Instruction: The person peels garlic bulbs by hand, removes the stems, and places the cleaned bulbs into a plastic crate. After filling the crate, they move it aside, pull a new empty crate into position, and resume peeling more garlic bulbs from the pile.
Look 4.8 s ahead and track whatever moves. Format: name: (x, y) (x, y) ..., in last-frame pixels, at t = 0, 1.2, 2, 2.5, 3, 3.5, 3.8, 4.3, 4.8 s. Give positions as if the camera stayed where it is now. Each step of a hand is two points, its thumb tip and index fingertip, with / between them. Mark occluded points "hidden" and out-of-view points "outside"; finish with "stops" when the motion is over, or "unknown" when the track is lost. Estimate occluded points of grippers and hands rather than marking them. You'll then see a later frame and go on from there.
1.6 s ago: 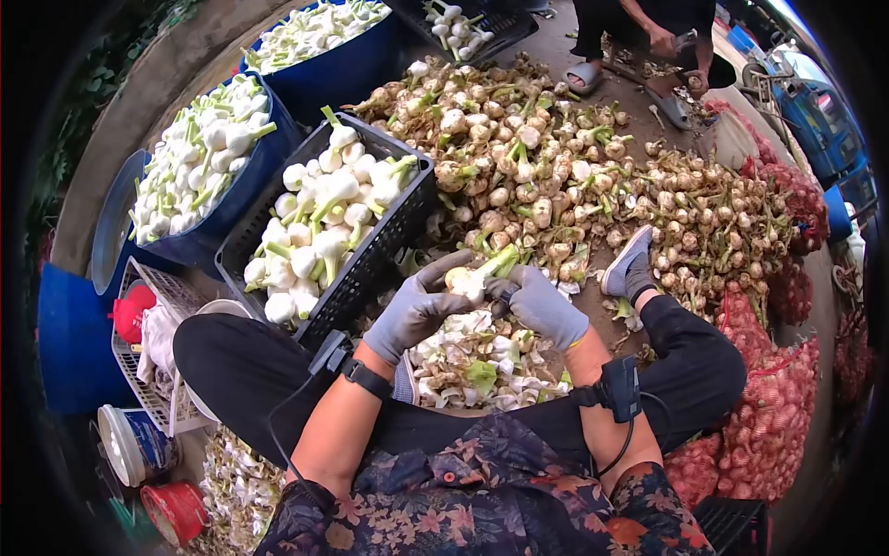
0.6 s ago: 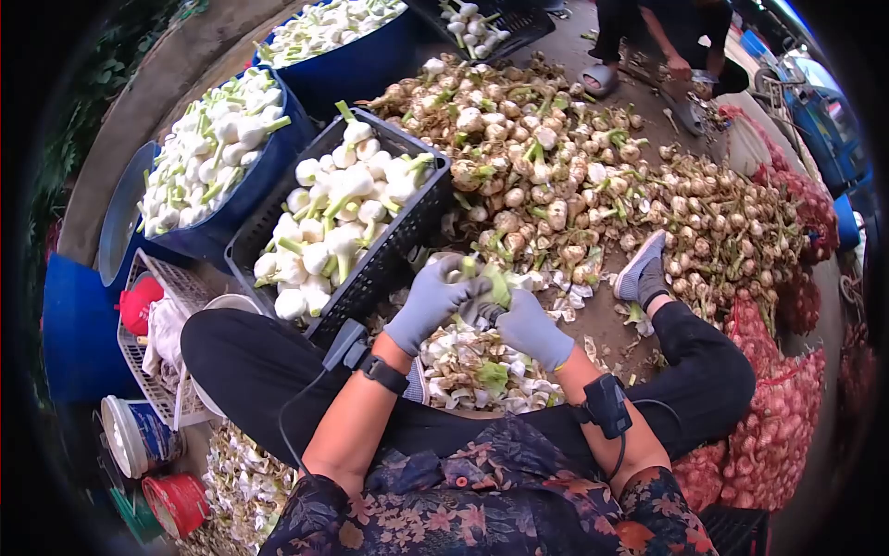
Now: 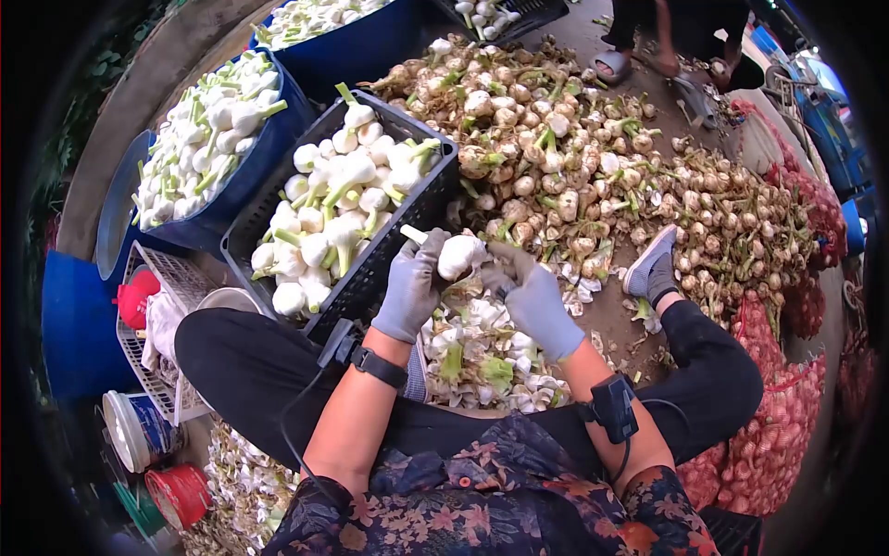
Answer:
garlic bulb with green stem: hidden hidden (494, 278) (487, 270) (477, 265) (475, 282) (439, 239) hidden hidden
left hand: (435, 233)/(449, 232) (429, 225)/(427, 211) (506, 302)/(502, 256) (488, 275)/(493, 252) (475, 258)/(474, 243) (464, 251)/(481, 251) (415, 213)/(433, 209) (440, 102)/(467, 106) (501, 315)/(510, 273)
right hand: (485, 282)/(488, 260) (534, 277)/(532, 265) (515, 276)/(504, 280) (516, 286)/(512, 269) (502, 294)/(486, 277) (527, 307)/(520, 298) (514, 374)/(519, 363) (540, 308)/(539, 308) (528, 288)/(517, 283)

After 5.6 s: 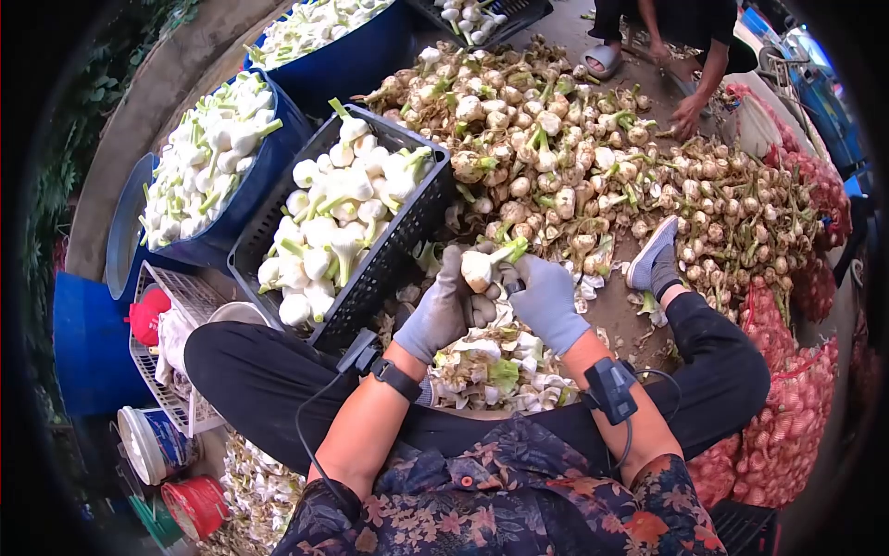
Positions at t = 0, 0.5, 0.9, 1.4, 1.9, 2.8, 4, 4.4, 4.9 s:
garlic bulb with green stem: (476, 268) (466, 276) (464, 291) (457, 261) (394, 181) hidden hidden hidden hidden
garlic bulb with green stem: hidden hidden hidden hidden hidden hidden (500, 293) (486, 275) (484, 272)
small dark peeling knife: (511, 282) (495, 306) hidden hidden hidden hidden hidden (522, 291) (517, 293)
left hand: (453, 249)/(494, 249) (468, 261)/(466, 256) (459, 260)/(477, 256) (434, 238)/(456, 235) (368, 154)/(389, 152) (490, 365)/(495, 352) (513, 312)/(512, 272) (467, 258)/(506, 257) (480, 261)/(473, 243)
right hand: (509, 270)/(510, 268) (500, 302)/(484, 297) (500, 333)/(504, 331) (459, 296)/(455, 293) (508, 287)/(497, 275) (536, 260)/(532, 249) (520, 277)/(516, 300) (516, 278)/(519, 283) (514, 292)/(495, 279)

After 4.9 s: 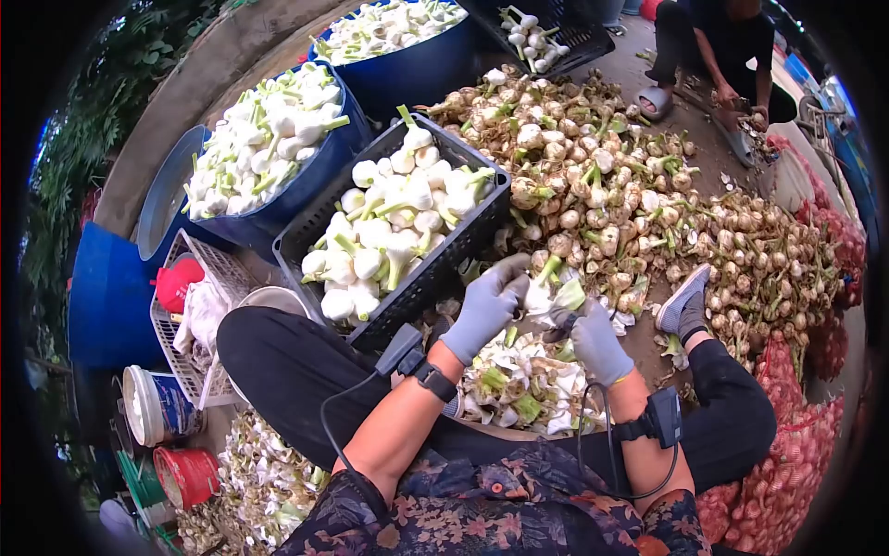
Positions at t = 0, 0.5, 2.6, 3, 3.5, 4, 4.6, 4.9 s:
garlic bulb with green stem: (535, 296) (547, 298) (466, 27) hidden hidden hidden hidden hidden
garlic bulb with green stem: hidden hidden (566, 240) (528, 187) (537, 310) (530, 314) (527, 301) (511, 310)
small dark peeling knife: (563, 320) hidden hidden hidden (583, 314) (570, 326) (562, 329) hidden
left hand: (534, 285)/(527, 267) (537, 294)/(541, 279) (427, 38)/(466, 50) (517, 213)/(506, 173) (554, 342)/(543, 289) (538, 336)/(534, 285) (520, 284)/(528, 280) (532, 301)/(528, 299)
right hand: (560, 318)/(544, 304) (575, 329)/(571, 315) (559, 268)/(559, 247) (551, 197)/(546, 183) (574, 310)/(563, 312) (562, 318)/(552, 327) (556, 321)/(548, 315) (549, 333)/(542, 321)

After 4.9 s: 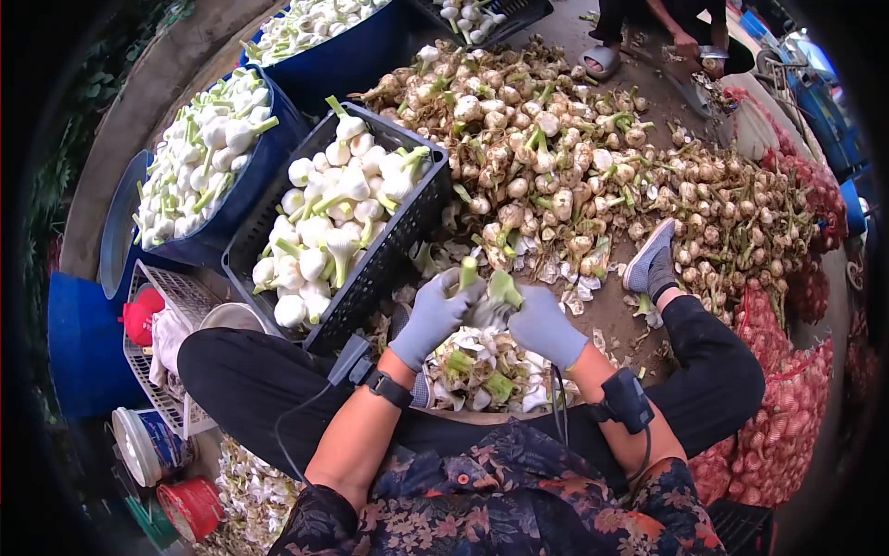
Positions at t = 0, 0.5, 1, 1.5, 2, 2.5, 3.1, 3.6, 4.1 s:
garlic bulb with green stem: (461, 292) (407, 250) (412, 253) (427, 249) hidden hidden hidden hidden hidden
garlic bulb with green stem: hidden hidden hidden hidden (485, 244) (460, 283) (459, 269) (454, 284) hidden
left hand: (480, 280)/(478, 278) (375, 236)/(407, 226) (388, 232)/(417, 231) (394, 227)/(401, 226) (440, 256)/(430, 232) (482, 305)/(473, 256) (460, 268)/(482, 257) (469, 270)/(468, 260) (312, 12)/(319, 8)
right hand: (505, 311)/(496, 299) (491, 402)/(461, 400) (458, 269)/(446, 270) (458, 283)/(459, 272) (516, 250)/(509, 242) (477, 270)/(476, 291) (484, 277)/(482, 270) (487, 292)/(469, 288) (487, 339)/(474, 325)

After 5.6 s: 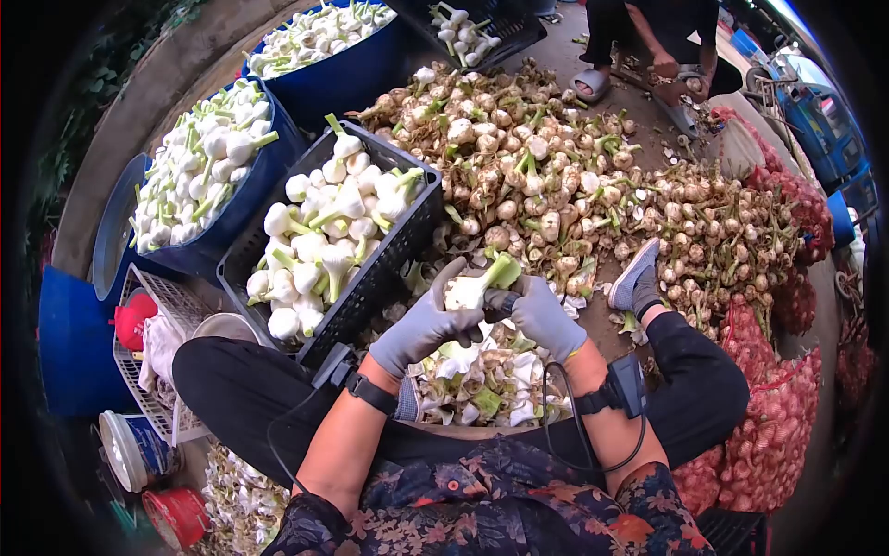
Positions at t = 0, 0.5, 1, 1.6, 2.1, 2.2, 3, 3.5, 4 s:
garlic bulb with green stem: (465, 293) (459, 293) (404, 269) (424, 235) hidden hidden hidden hidden hidden
garlic bulb with green stem: hidden hidden hidden hidden hidden (466, 250) (463, 300) (463, 295) (447, 310)
small dark peeling knife: (500, 300) (479, 326) hidden hidden hidden hidden (508, 317) (495, 309) hidden
left hand: (477, 311)/(467, 266) (472, 294)/(467, 280) (380, 248)/(418, 238) (383, 199)/(418, 203) (454, 201)/(447, 188) (469, 246)/(460, 216) (477, 330)/(474, 270) (476, 298)/(480, 301) (442, 277)/(456, 285)
right hand: (490, 293)/(484, 290) (471, 324)/(462, 319) (484, 372)/(485, 354) (461, 355)/(437, 355) (487, 251)/(483, 240) (483, 241)/(481, 236) (496, 302)/(482, 309) (487, 304)/(481, 304) (483, 320)/(492, 318)

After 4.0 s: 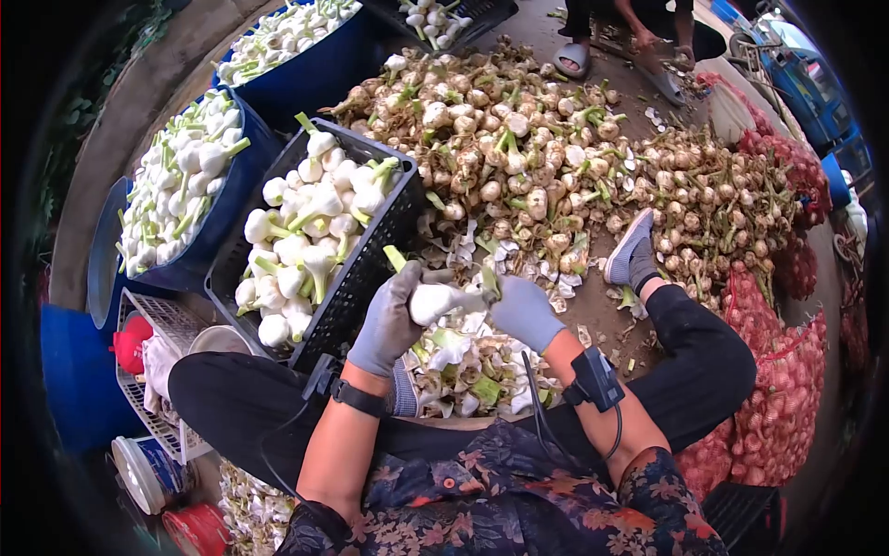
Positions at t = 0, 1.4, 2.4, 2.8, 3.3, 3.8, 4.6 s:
garlic bulb with green stem: hidden hidden (469, 265) (462, 283) (464, 287) (451, 265) (394, 253)
left hand: (422, 268)/(439, 276) (406, 253)/(413, 252) (483, 285)/(462, 240) (480, 304)/(469, 254) (474, 307)/(468, 254) (445, 272)/(440, 240) (375, 245)/(398, 229)
right hand: (472, 308)/(482, 305) (447, 164)/(442, 136) (500, 260)/(491, 249) (491, 267)/(480, 279) (487, 270)/(478, 284) (478, 277)/(473, 265) (465, 397)/(465, 389)

